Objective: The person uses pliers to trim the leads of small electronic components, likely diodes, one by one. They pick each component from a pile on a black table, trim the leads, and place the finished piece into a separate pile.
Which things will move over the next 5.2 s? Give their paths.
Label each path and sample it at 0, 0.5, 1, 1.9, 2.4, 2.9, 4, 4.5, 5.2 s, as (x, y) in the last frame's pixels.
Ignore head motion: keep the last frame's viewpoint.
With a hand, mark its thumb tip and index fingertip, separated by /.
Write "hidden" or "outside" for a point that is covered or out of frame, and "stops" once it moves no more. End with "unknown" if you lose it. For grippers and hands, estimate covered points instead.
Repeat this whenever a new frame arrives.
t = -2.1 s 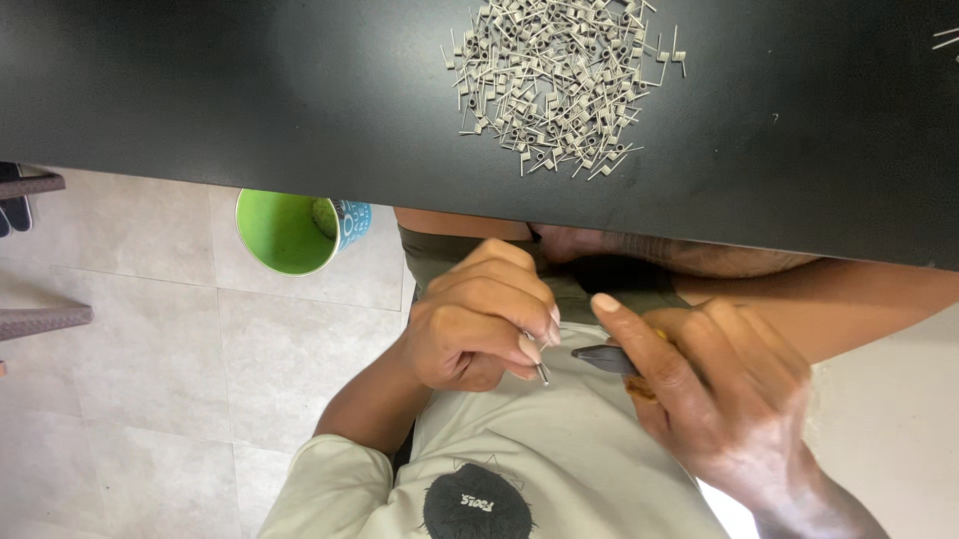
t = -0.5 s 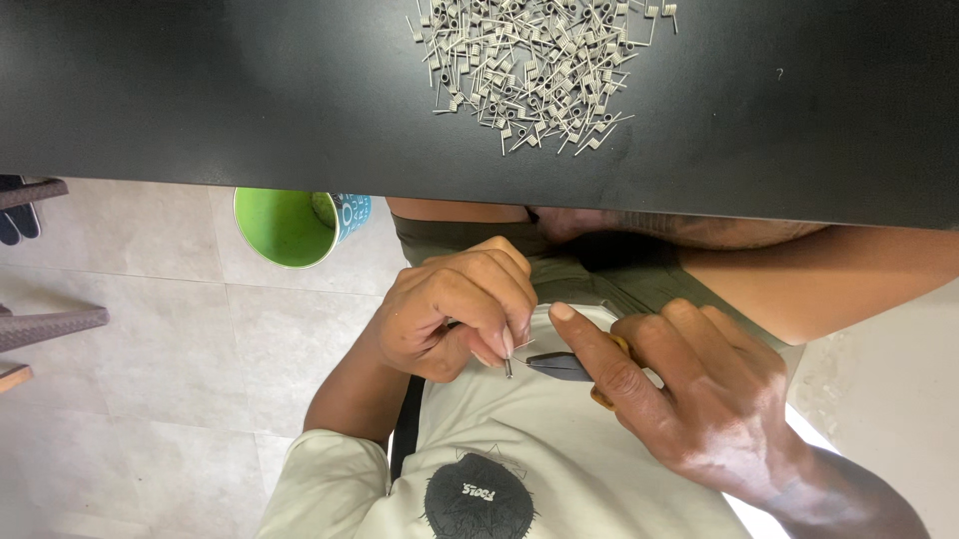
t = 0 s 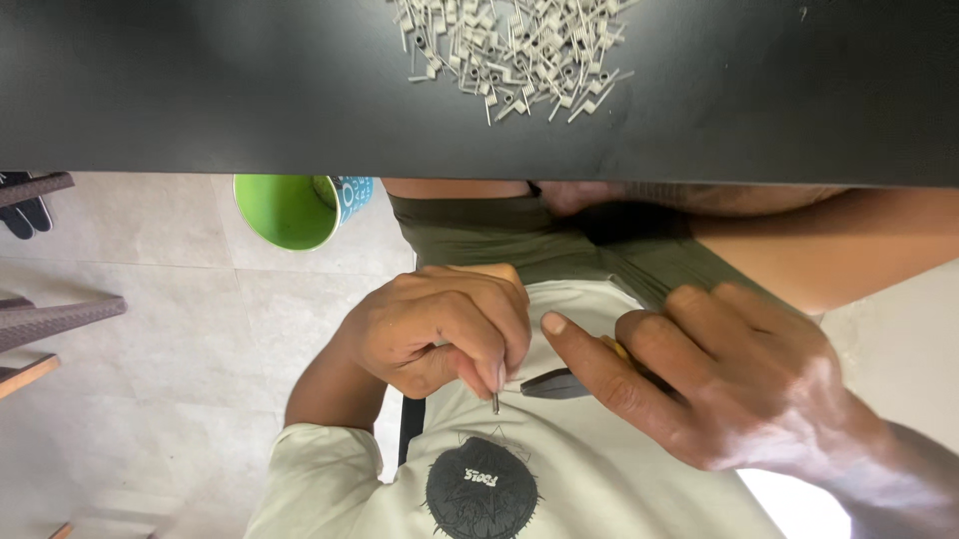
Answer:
yellow-handled pliers: (590, 379) (600, 381) (694, 355) (580, 315) (584, 322) (605, 300) (832, 243) stops
blue-handled cutters: hidden hidden hidden hidden hidden hidden outside (766, 400) (728, 422)
small yellow-handled rod tool: (496, 400) (514, 410) (514, 290) (516, 291) (555, 261) (548, 232) (474, 319) (658, 458) (659, 501)
small wire coil with leads: (501, 389) (521, 398) (557, 266) (551, 266) (547, 268) (542, 238) (458, 261) (648, 390) (660, 423)
left hand: (485, 366)/(496, 371) (502, 385)/(516, 390) (557, 264)/(555, 282) (557, 251)/(531, 274) (554, 253)/(532, 269) (549, 226)/(530, 244) (436, 273)/(439, 268) (615, 421)/(617, 375) (629, 461)/(629, 409)
right hand: (604, 331)/(556, 316) (609, 345)/(568, 324) (657, 347)/(650, 313) (564, 322)/(567, 284) (566, 320)/(572, 292) (578, 301)/(586, 272) outside outside/(700, 344) outside/(664, 349)

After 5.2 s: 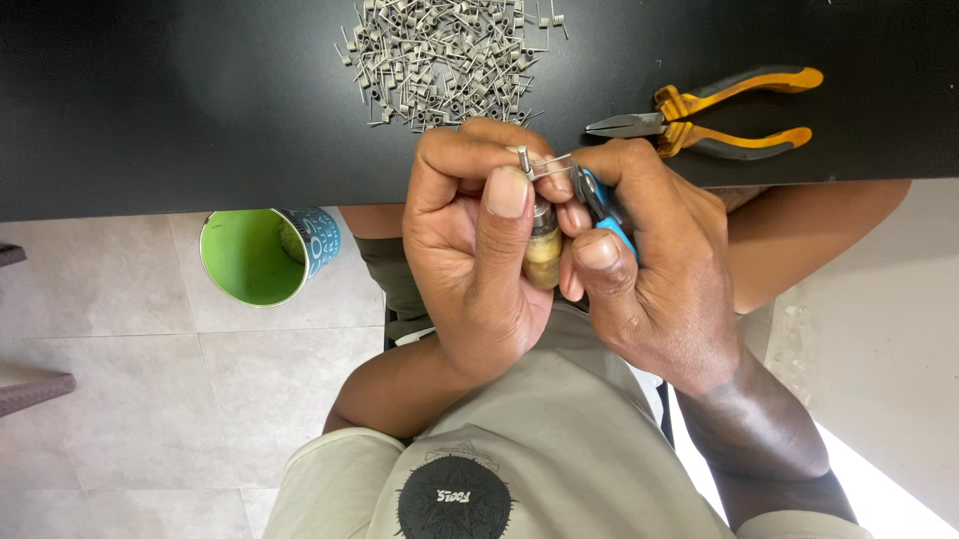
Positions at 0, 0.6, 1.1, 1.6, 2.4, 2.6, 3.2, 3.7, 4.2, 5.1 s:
yellow-handled pliers: (682, 123) (682, 123) (682, 123) (682, 123) (682, 123) (679, 111) (616, 37) (783, 166) (723, 275) (574, 295)
blue-handled cutters: (605, 217) (630, 209) (682, 189) (820, 116) outside outside outside outside outside hidden
small yellow-handled rod tool: (541, 241) (565, 233) (601, 220) (607, 250) (579, 290) (577, 302) (552, 304) (527, 277) (545, 284) (463, 274)
small wire coil with leads: (529, 166) (555, 157) (600, 138) (637, 179) hidden hidden hidden hidden hidden hidden
small wire coil with leads: (544, 22) (544, 22) (544, 22) (544, 22) (544, 22) (544, 22) (540, 16) (689, 128) (636, 256) (512, 241)
left hand: (505, 187)/(512, 177) (534, 174)/(537, 168) (575, 150)/(572, 151) (622, 185)/(657, 178) (638, 276)/(661, 288) (631, 301)/(646, 298) (602, 307)/(618, 302) (569, 283)/(607, 246) (590, 293)/(623, 228) (502, 263)/(506, 247)
right hand: (597, 248)/(560, 193) (623, 236)/(573, 192) (703, 227)/(617, 174) unknown

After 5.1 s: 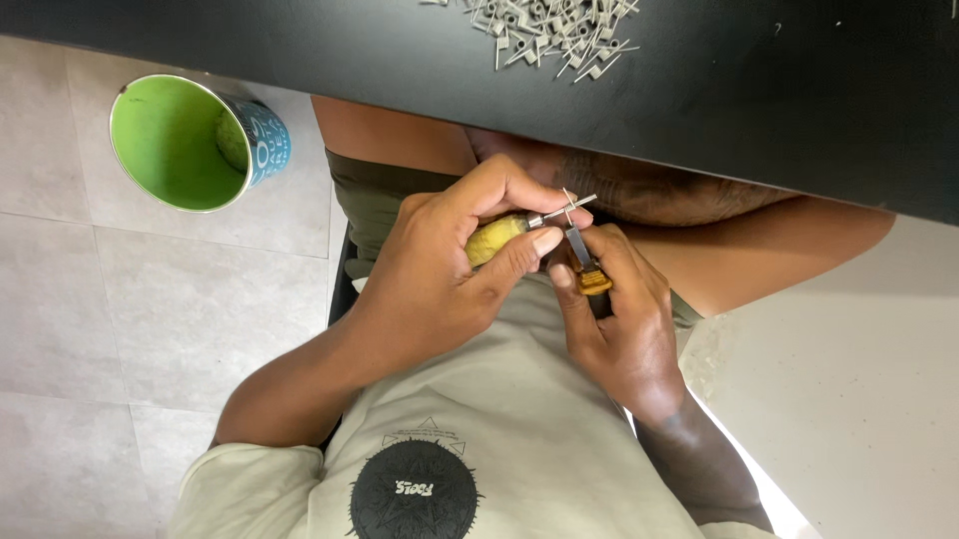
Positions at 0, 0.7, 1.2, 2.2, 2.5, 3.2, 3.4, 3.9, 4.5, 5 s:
yellow-handled pliers: (593, 279) (598, 291) (603, 312) (656, 344) (731, 303) (625, 298) (635, 295) (658, 287) (654, 282) (668, 277)
small yellow-handled rod tool: (503, 235) (496, 241) (498, 247) (567, 417) (558, 361) (540, 250) (528, 244) (559, 269) (566, 257) (574, 267)
small wire coil with leads: (569, 208) (566, 223) (572, 242) (586, 401) (590, 345) (600, 228) (596, 225) (611, 235) (598, 213) (605, 211)
left hand: (555, 232)/(562, 214) (560, 218)/(539, 233) (569, 234)/(554, 267) (585, 398)/(523, 481) (596, 252)/(619, 280) (588, 226)/(580, 256) (588, 214)/(573, 259) (607, 207)/(595, 284) (583, 215)/(586, 230) (588, 233)/(596, 212)
right hand: (560, 266)/(563, 238) (553, 280)/(549, 267) (562, 298)/(563, 279) (614, 304)/(687, 334) (673, 322)/(688, 272) (592, 282)/(589, 244) (600, 276)/(600, 245) (620, 268)/(612, 249) (633, 253)/(618, 244) (652, 246)/(627, 231)

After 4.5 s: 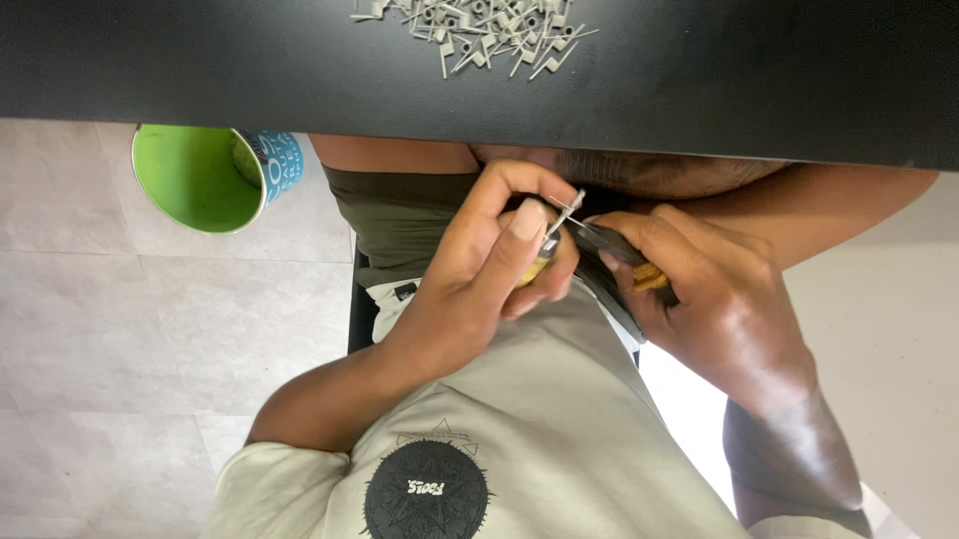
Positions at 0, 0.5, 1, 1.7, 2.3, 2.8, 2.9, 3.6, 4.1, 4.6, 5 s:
yellow-handled pliers: (646, 273) (658, 267) (640, 294) (543, 329) (574, 307) (576, 310) (573, 315) (560, 327) (549, 323) (537, 343) (532, 353)
small yellow-handled rod tool: (538, 262) (549, 271) (545, 254) (438, 313) (460, 333) (470, 327) (471, 330) (462, 343) (463, 335) (430, 350) (430, 375)
small wire coil with leads: (568, 211) (577, 208) (547, 250) (437, 309) (459, 326) (466, 320) (467, 323) (459, 334) (460, 325) (433, 337) (431, 361)
left hand: (547, 218)/(560, 229) (557, 236)/(570, 209) (527, 255)/(528, 239) (422, 296)/(442, 301) (446, 307)/(457, 320) (461, 291)/(463, 316) (463, 294)/(469, 314) (449, 330)/(442, 331) (448, 313)/(446, 322) (412, 321)/(418, 323) (414, 345)/(421, 343)
right hand: (623, 243)/(605, 235) (640, 234)/(612, 222) (609, 235)/(607, 226) (539, 337)/(519, 242) (588, 247)/(514, 232) (565, 260)/(513, 235) (555, 276)/(511, 236) (563, 311)/(524, 253) (567, 294)/(514, 253) (547, 334)/(496, 266) (541, 298)/(496, 282)

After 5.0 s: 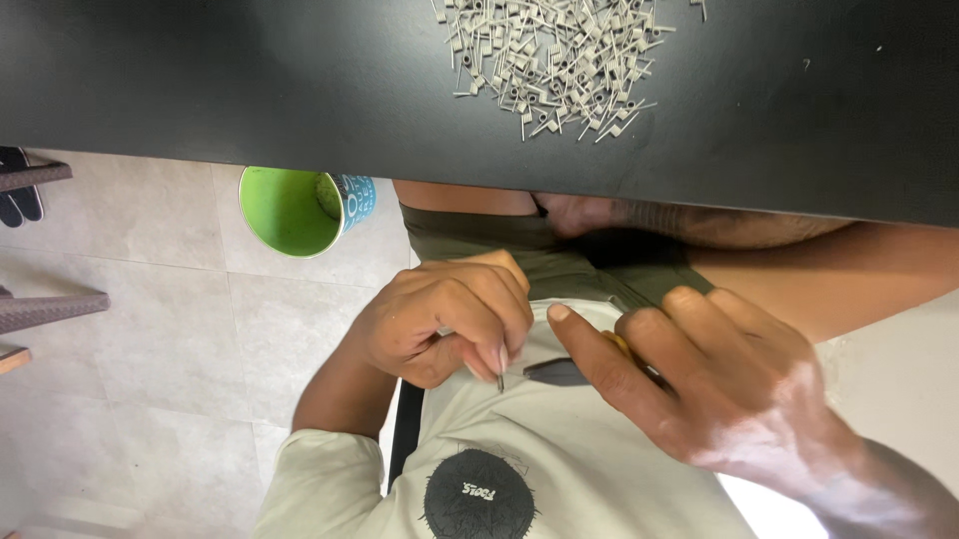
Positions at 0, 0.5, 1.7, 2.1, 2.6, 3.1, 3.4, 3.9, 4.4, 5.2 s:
yellow-handled pliers: (590, 373) (595, 393) (590, 326) (590, 324) (594, 332) (606, 336) (758, 329) outside (857, 176) (770, 19)
small yellow-handled rod tool: (501, 380) (511, 412) (512, 299) (516, 297) (512, 299) (557, 278) (556, 267) (609, 299) (668, 334) (610, 333)
small wire coil with leads: (502, 368) (516, 401) (557, 275) (561, 273) (558, 278) (554, 285) (624, 292) (870, 89) (899, 72) hidden
small wire coil with leads: (698, 3) (698, 3) (698, 3) (698, 3) (698, 3) (698, 3) (698, 3) (698, 3) (698, 3) outside
left hand: (489, 352)/(494, 353) (499, 388)/(509, 389) (558, 262)/(535, 280) (559, 260)/(534, 278) (556, 264)/(533, 277) (556, 271)/(537, 283) (632, 272)/(599, 290) (895, 66)/(845, 89) (743, 354)/(699, 357) (662, 351)/(640, 360)
right hand: (601, 324)/(561, 306) (610, 340)/(572, 331) (559, 331)/(562, 298) (560, 328)/(561, 298) (565, 330)/(570, 297) (578, 328)/(575, 296) (699, 328)/(700, 278) (903, 358)/(901, 290) (861, 119)/(881, 85) outside

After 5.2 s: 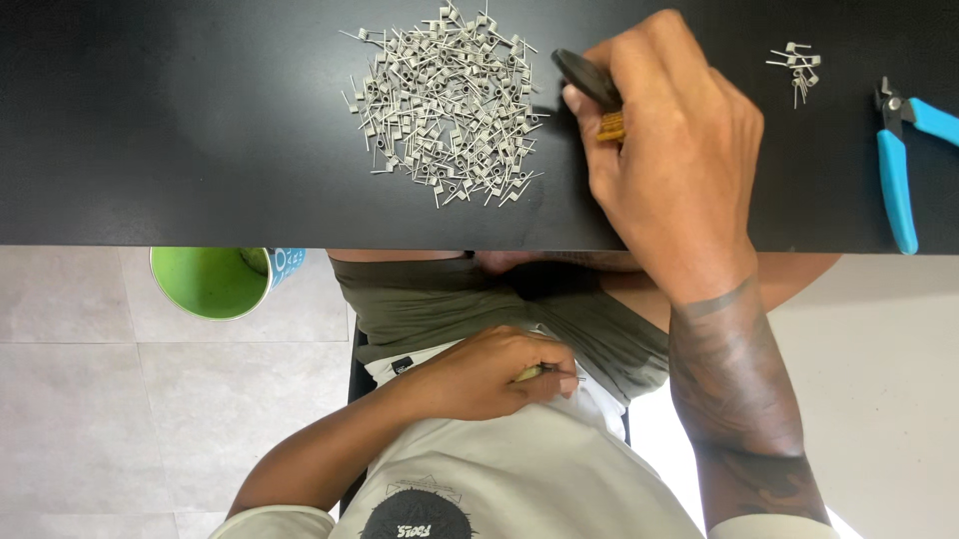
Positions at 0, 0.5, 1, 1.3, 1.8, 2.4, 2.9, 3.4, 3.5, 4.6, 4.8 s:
yellow-handled pliers: (608, 120) (594, 221) (634, 242) (611, 230) (609, 219) (587, 220) (566, 236) (691, 342) (686, 349) (565, 346) (552, 350)
small yellow-handled rod tool: (530, 373) (530, 369) (525, 368) (527, 370) (524, 368) (518, 366) (519, 377) (508, 335) (515, 337) (463, 333) (458, 333)
small wire coil with leads: (565, 82) (528, 183) (565, 211) (542, 228) hidden hidden hidden hidden hidden hidden hidden
small wire coil with leads: hidden hidden hidden hidden hidden hidden (509, 201) (607, 308) (602, 315) (511, 304) (505, 306)
left hand: (575, 385)/(559, 394) (572, 378)/(555, 389) (568, 377)/(552, 387) (569, 378)/(554, 389) (565, 377)/(552, 388) (560, 373)/(548, 384) (562, 388)/(547, 394) (548, 352)/(574, 325) (547, 342)/(584, 306) (502, 330)/(507, 309) (495, 326)/(500, 311)
right hand: (591, 88)/(606, 82) (558, 170)/(532, 169) (592, 192)/(566, 194) (595, 184)/(569, 196) (577, 185)/(549, 188) (534, 178)/(519, 171) (559, 196)/(525, 199) (607, 314)/(613, 300) (612, 319)/(622, 309) (536, 348)/(541, 300) (526, 350)/(528, 302)

